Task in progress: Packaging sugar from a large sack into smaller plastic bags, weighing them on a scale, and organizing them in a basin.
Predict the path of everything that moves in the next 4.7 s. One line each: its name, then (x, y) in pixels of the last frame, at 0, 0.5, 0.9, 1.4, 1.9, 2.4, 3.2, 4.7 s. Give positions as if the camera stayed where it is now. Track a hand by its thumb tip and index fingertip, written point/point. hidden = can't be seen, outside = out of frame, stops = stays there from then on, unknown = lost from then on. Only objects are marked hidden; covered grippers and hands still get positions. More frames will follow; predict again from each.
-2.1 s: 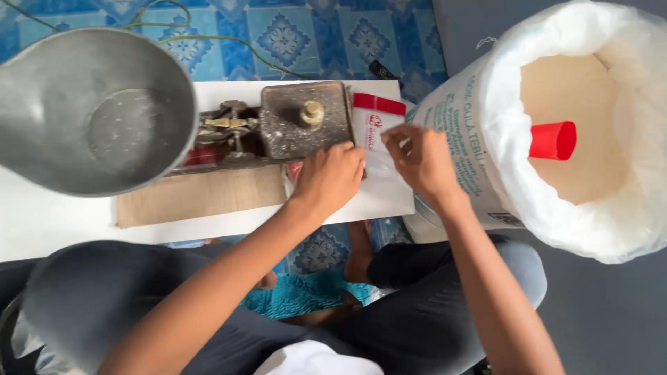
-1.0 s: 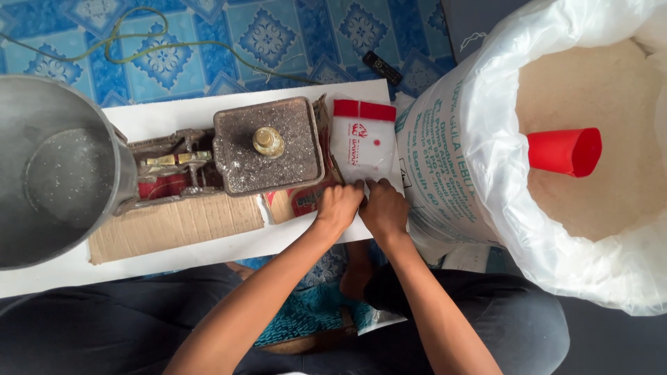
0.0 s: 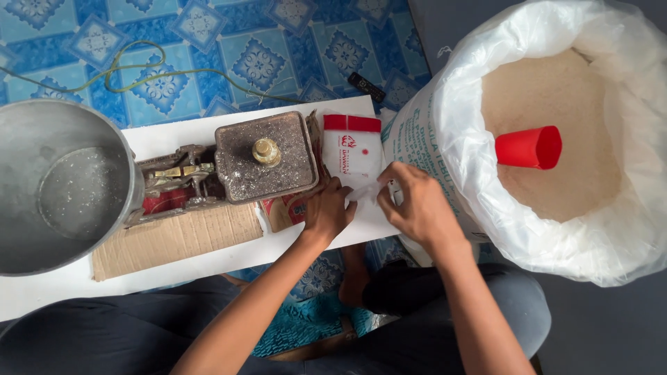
small clear plastic bag: (365, 194) (444, 162) (486, 138) (527, 142) (540, 129) (558, 118) (573, 110) (567, 76)
left hand: (353, 203)/(350, 194) (391, 203)/(383, 205) (459, 141)/(449, 133) (508, 173)/(513, 150) (516, 104)/(536, 121) (537, 108)/(561, 100) (549, 102)/(570, 84) (540, 82)/(565, 44)
right hand: (382, 196)/(380, 187) (544, 114)/(534, 96) (561, 126)/(569, 106) (527, 131)/(529, 122) (553, 148)/(557, 131) (583, 124)/(580, 113) (566, 136)/(585, 135) (504, 157)/(522, 129)

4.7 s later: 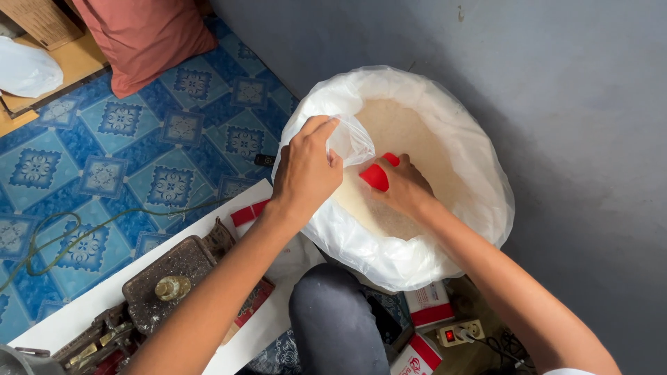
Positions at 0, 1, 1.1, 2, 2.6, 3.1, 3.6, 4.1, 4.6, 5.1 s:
small clear plastic bag: (350, 142) (359, 141) (359, 145) (370, 146) (371, 151) (373, 150) (371, 155) (370, 160) (369, 164) (373, 154)
red plastic scoop cup: (379, 173) (407, 168) (412, 164) (414, 127) (408, 125) (405, 122) (400, 116) (394, 114) (395, 111) (425, 140)
left hand: (334, 155)/(337, 122) (341, 147)/(344, 119) (341, 150)/(345, 123) (365, 146)/(364, 114) (369, 151)/(370, 116) (371, 151)/(373, 117) (371, 154)/(373, 125) (371, 156)/(374, 128) (375, 154)/(369, 137) (363, 144)/(368, 122)
right hand: (372, 194)/(377, 164) (422, 154)/(416, 159) (427, 147)/(421, 154) (418, 105)/(426, 116) (405, 106)/(424, 114) (390, 107)/(423, 113) (377, 114)/(421, 104) (371, 124)/(416, 104) (367, 117)/(421, 111) (410, 134)/(451, 125)

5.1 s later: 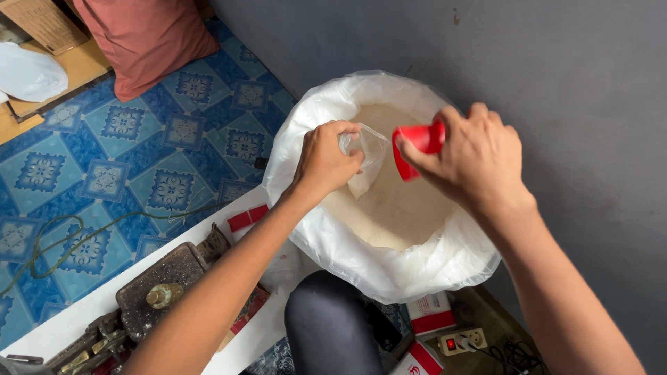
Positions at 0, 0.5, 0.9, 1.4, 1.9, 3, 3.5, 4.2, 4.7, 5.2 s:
small clear plastic bag: (366, 161) (357, 160) (356, 163) (358, 137) (364, 139) (360, 144) (354, 158) (354, 165) (352, 169) (353, 171)
red plastic scoop cup: (419, 148) (395, 180) (385, 179) (402, 170) (372, 186) (417, 160) (408, 126) (394, 124) (379, 121) (368, 117)
left hand: (355, 152)/(361, 129) (347, 135)/(362, 127) (332, 142)/(348, 133) (341, 138)/(347, 120) (351, 130)/(354, 112) (342, 147)/(345, 144) (347, 159)/(352, 118) (350, 156)/(353, 117) (347, 152)/(350, 141) (343, 151)/(351, 144)
right hand: (402, 142)/(445, 133) (392, 197)/(387, 152) (387, 204)/(392, 157) (404, 185)/(398, 123) (365, 202)/(378, 177) (430, 145)/(427, 160) (416, 95)/(439, 133) (383, 90)/(430, 116) (357, 98)/(407, 108) (344, 102)/(396, 105)

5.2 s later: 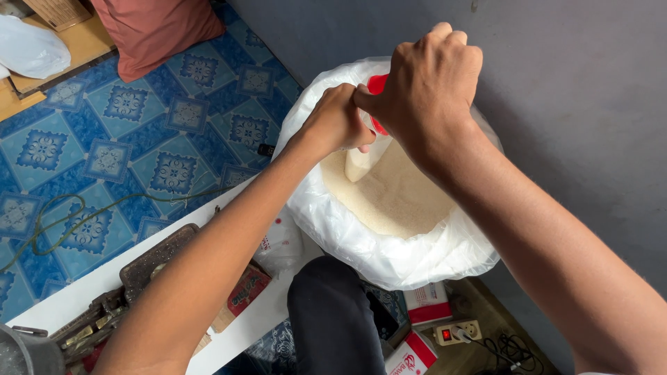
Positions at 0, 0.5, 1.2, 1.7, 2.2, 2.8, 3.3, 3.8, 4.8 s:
small clear plastic bag: (364, 156) (367, 140) (375, 138) (377, 130) (372, 133) (371, 145) (366, 156) (368, 149) (375, 146)
red plastic scoop cup: (381, 102) (427, 109) (412, 157) (384, 182) (400, 179) (430, 102) (394, 102) (405, 101) (396, 179)
left hand: (355, 136)/(362, 129) (350, 138)/(356, 104) (368, 133)/(364, 113) (372, 134)/(368, 100) (365, 125)/(359, 102) (362, 142)/(369, 113) (361, 137)/(371, 131) (366, 141)/(367, 102) (366, 144)/(377, 110)
right hand: (359, 85)/(411, 91) (425, 80)/(456, 119) (398, 179)/(415, 142) (378, 202)/(385, 174) (408, 172)/(403, 168) (436, 72)/(451, 101) (366, 88)/(425, 97) (375, 82)/(441, 90) (398, 116)/(394, 110)

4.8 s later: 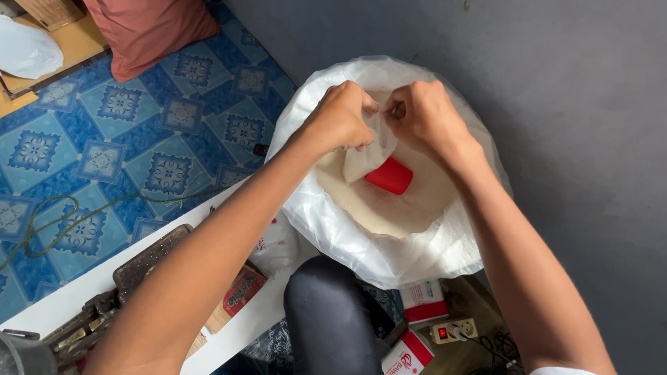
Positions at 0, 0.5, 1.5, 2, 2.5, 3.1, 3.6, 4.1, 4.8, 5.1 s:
small clear plastic bag: (369, 146) (361, 131) (364, 131) (382, 122) (409, 87) (395, 105) (389, 112) (390, 121) (385, 130) (378, 134)
left hand: (360, 145)/(370, 110) (332, 96)/(359, 106) (361, 93)/(381, 107) (375, 67)/(369, 56) (350, 132)/(353, 116) (390, 160)/(365, 88) (410, 154)/(389, 99) (400, 94)/(382, 81) (365, 110)/(376, 100) (371, 105)/(374, 103)
right hand: (392, 116)/(388, 111) (417, 107)/(411, 122) (347, 166)/(384, 83) (403, 77)/(394, 76) (431, 20)/(439, 31) (400, 58)/(410, 59) (387, 77)/(405, 80) (393, 92)/(418, 97) (406, 106)/(403, 95) (412, 102)/(409, 93)

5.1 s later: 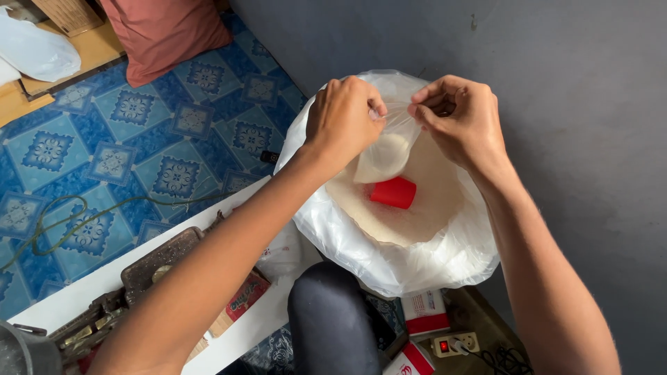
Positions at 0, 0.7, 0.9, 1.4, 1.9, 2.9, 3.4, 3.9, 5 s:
small clear plastic bag: (386, 144) (381, 154) (388, 149) (387, 140) (382, 136) (214, 169) outside outside outside
left hand: (379, 116)/(383, 114) (388, 113)/(379, 112) (368, 127)/(374, 119) (376, 135)/(384, 113) (367, 113)/(373, 97) (156, 137)/(90, 158) outside outside outside
right hand: (419, 114)/(416, 105) (418, 124)/(407, 119) (417, 120)/(406, 116) (432, 123)/(415, 117) (424, 124)/(409, 103) (266, 124)/(224, 93) outside outside outside

